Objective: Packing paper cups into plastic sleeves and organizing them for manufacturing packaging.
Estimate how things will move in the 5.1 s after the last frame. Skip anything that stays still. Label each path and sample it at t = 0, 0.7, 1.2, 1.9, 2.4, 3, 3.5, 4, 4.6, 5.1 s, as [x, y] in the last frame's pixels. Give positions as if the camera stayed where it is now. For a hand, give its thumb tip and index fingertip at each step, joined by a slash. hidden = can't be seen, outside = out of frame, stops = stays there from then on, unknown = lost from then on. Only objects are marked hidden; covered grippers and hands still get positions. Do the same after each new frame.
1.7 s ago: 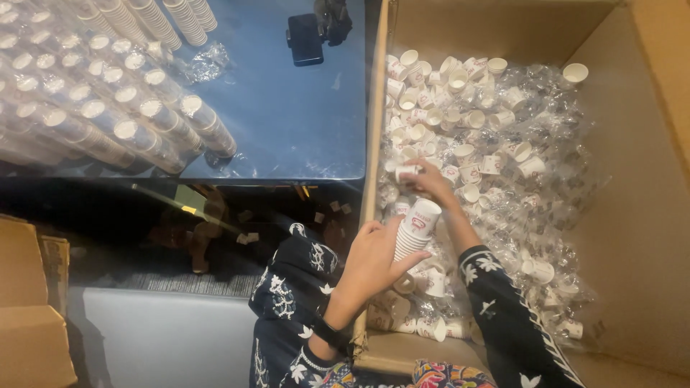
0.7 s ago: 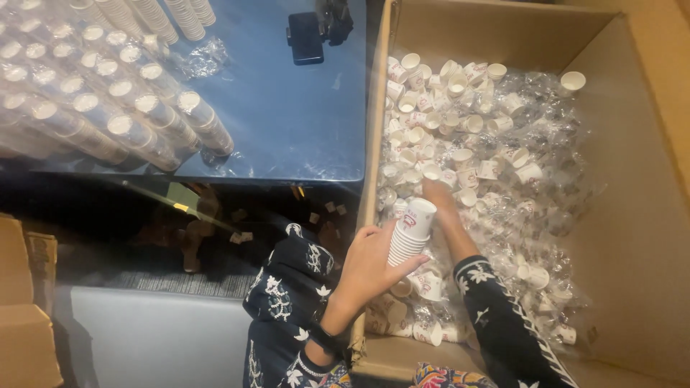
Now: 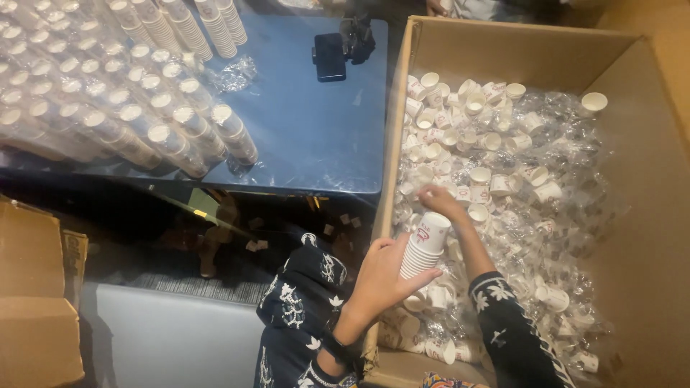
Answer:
stack of white paper cups: [424, 248] [433, 249] [431, 248] [429, 254] [434, 242] [432, 248] [413, 259] [294, 175] [313, 169] [314, 166]
white paper cup with red print: hidden hidden hidden [425, 224] [437, 227] [441, 230] hidden hidden hidden hidden
left hand: [437, 275]/[419, 244] [442, 281]/[424, 248] [439, 281]/[421, 253] [435, 279]/[419, 255] [432, 275]/[416, 242] [434, 278]/[415, 237] [425, 279]/[399, 261] [317, 181]/[285, 164] [321, 190]/[296, 171] [320, 188]/[298, 168]
right hand: [418, 193]/[418, 196] [392, 207]/[387, 198] [418, 204]/[419, 199] [443, 237]/[417, 215] [433, 217]/[437, 218] [411, 232]/[404, 224] [385, 219]/[396, 223] [386, 197]/[382, 179] [402, 261]/[398, 253] [389, 270]/[382, 244]

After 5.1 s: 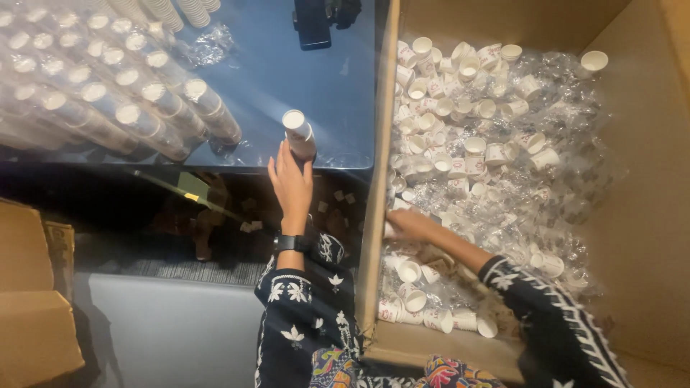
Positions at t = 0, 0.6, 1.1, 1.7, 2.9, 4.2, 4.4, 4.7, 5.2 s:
white paper cup with red print: [391, 227] [447, 166] [364, 69] [302, 124] hidden hidden hidden hidden hidden
white paper cup with red print: hidden hidden hidden hidden [288, 116] [307, 129] [307, 129] hidden hidden
white paper cup with red print: hidden hidden hidden hidden hidden [409, 216] [416, 221] [313, 139] [296, 116]
left hand: [309, 161]/[285, 140] [315, 162]/[294, 140] [316, 163]/[295, 142] [312, 167]/[291, 144] [304, 161]/[285, 141] [303, 193]/[295, 176] [414, 256]/[411, 204] [340, 134]/[319, 114] [324, 120]/[296, 111]
right hand: [383, 243]/[375, 217] [450, 164]/[436, 158] [369, 80]/[345, 61] [424, 135]/[404, 124] [293, 119]/[278, 94] [401, 227]/[401, 214] [402, 232]/[400, 205] [426, 223]/[419, 191] [407, 230]/[400, 222]

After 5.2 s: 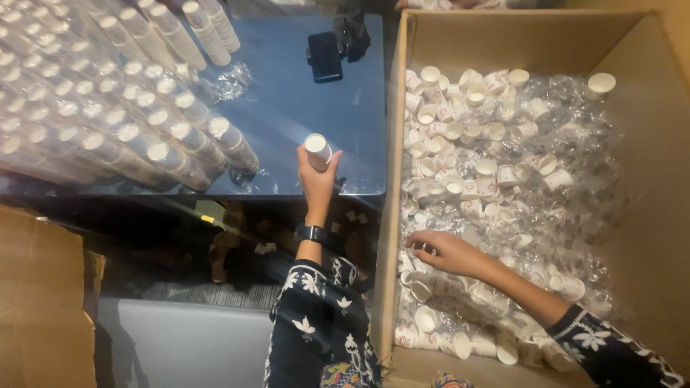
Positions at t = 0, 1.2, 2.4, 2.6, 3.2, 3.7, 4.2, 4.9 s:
stack of white paper cups: [318, 156] [335, 169] stops
white paper cup with red print: hidden hidden [409, 274] [418, 275] [448, 182] [330, 151] stops
left hand: [340, 152]/[316, 144] [338, 255]/[322, 231] [324, 214]/[297, 195] [295, 259]/[283, 242] [312, 254]/[311, 241] [312, 261]/[314, 251] [387, 276]/[388, 261] [448, 281]/[439, 229]
right hand: [415, 254]/[409, 246] [409, 216]/[405, 194] [425, 295]/[405, 286] [430, 286]/[425, 270] [438, 190]/[447, 181] [321, 160]/[330, 144] [416, 234]/[420, 240] [440, 255]/[432, 231]

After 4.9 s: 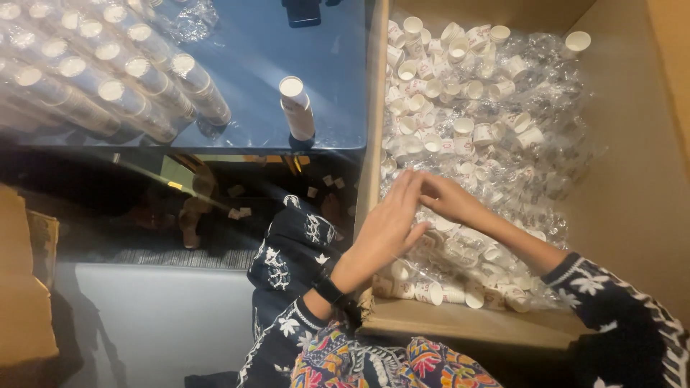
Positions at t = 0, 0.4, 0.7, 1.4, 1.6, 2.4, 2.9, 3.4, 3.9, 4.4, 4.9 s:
clear plastic sleeve: hidden hidden hidden hidden hidden hidden hidden hidden hidden [412, 189] [404, 157]
white paper cup with red print: hidden [386, 172] [290, 64] [300, 66] [291, 49] [291, 80] [307, 82] [307, 82] hidden hidden hidden
white paper cup with red print: hidden [457, 164] [450, 184] [443, 192] [442, 197] [435, 207] [437, 192] [456, 196] hidden hidden hidden
white paper cup with red print: hidden hidden hidden hidden hidden hidden hidden [447, 111] [308, 80] [309, 87] [303, 97]
left hand: [429, 225]/[421, 172] [396, 188]/[375, 148] [300, 84]/[278, 45] [304, 84]/[291, 45] [303, 59]/[278, 34] [305, 95]/[281, 60] [353, 121]/[316, 79] [396, 149]/[375, 111] [323, 99]/[304, 73] [328, 121]/[296, 107] [270, 247]/[254, 228]
right hand: [419, 199]/[412, 175] [476, 174]/[481, 167] [469, 184]/[468, 181] [460, 190]/[454, 185] [458, 194]/[451, 190] [452, 202]/[442, 193] [461, 192]/[456, 183] [473, 189]/[471, 182] [451, 229]/[442, 205] [424, 203]/[416, 196] [417, 153]/[405, 128]

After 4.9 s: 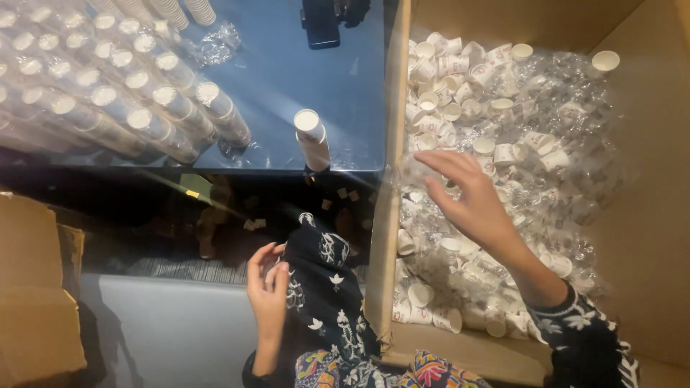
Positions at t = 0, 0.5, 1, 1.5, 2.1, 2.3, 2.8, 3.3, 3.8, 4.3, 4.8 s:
stack of white paper cups: [313, 140] [313, 140] [313, 140] [314, 132] [275, 173] [263, 189] [231, 117] [253, 152] [273, 171] [310, 110] [291, 140]
clear plastic sleeve: [415, 183] [377, 295] [321, 68] [317, 115] [284, 170] [281, 183] [259, 110] [268, 144] [286, 158] [319, 107] [297, 133]
left hand: [281, 265]/[266, 245] [342, 234]/[340, 230] [293, 135]/[300, 142] [301, 144]/[297, 152] [263, 150]/[259, 146] [235, 162]/[218, 144] [232, 168]/[221, 149] [285, 146]/[274, 116] [295, 147]/[275, 120] [220, 172]/[196, 146] [311, 128]/[308, 113]
right hand: [429, 180]/[417, 154] [386, 244]/[388, 231] [320, 117]/[327, 127] [333, 139]/[337, 137] [296, 149]/[303, 148] [308, 158]/[301, 148] [299, 115]/[298, 107] [290, 145]/[288, 133] [295, 138]/[293, 130] [332, 88]/[338, 83] [319, 119]/[315, 110]

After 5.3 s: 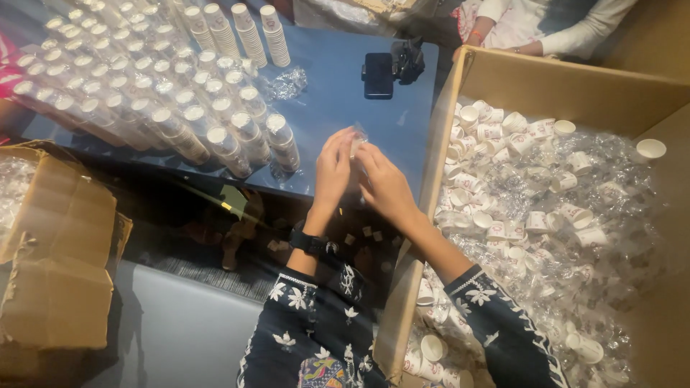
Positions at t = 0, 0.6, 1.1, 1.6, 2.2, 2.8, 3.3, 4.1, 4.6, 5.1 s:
stack of white paper cups: [355, 160] [359, 171] [365, 170] [364, 163] [336, 180] [265, 154] [280, 141] stops
clear plastic sleeve: [355, 156] [359, 169] [365, 170] [364, 163] [336, 180] [265, 154] [280, 141] stops
white paper cup with red print: hidden hidden hidden hidden hidden hidden hidden [464, 185] [458, 190] [475, 257]
left hand: [347, 138]/[354, 133] [353, 155]/[351, 149] [332, 171]/[325, 154] [344, 186]/[336, 171] [311, 188]/[320, 179] [287, 165]/[253, 159] [314, 197]/[285, 179] [475, 335]/[485, 309] [474, 317]/[482, 292] [462, 283]/[440, 228]
right hand: [360, 178]/[355, 152] [373, 176]/[355, 146] [376, 156]/[381, 145] [396, 142]/[415, 132] [374, 164]/[372, 169] [370, 186]/[365, 180] [463, 158]/[455, 153] [478, 185]/[476, 178] [455, 191]/[465, 181] [495, 254]/[473, 238]

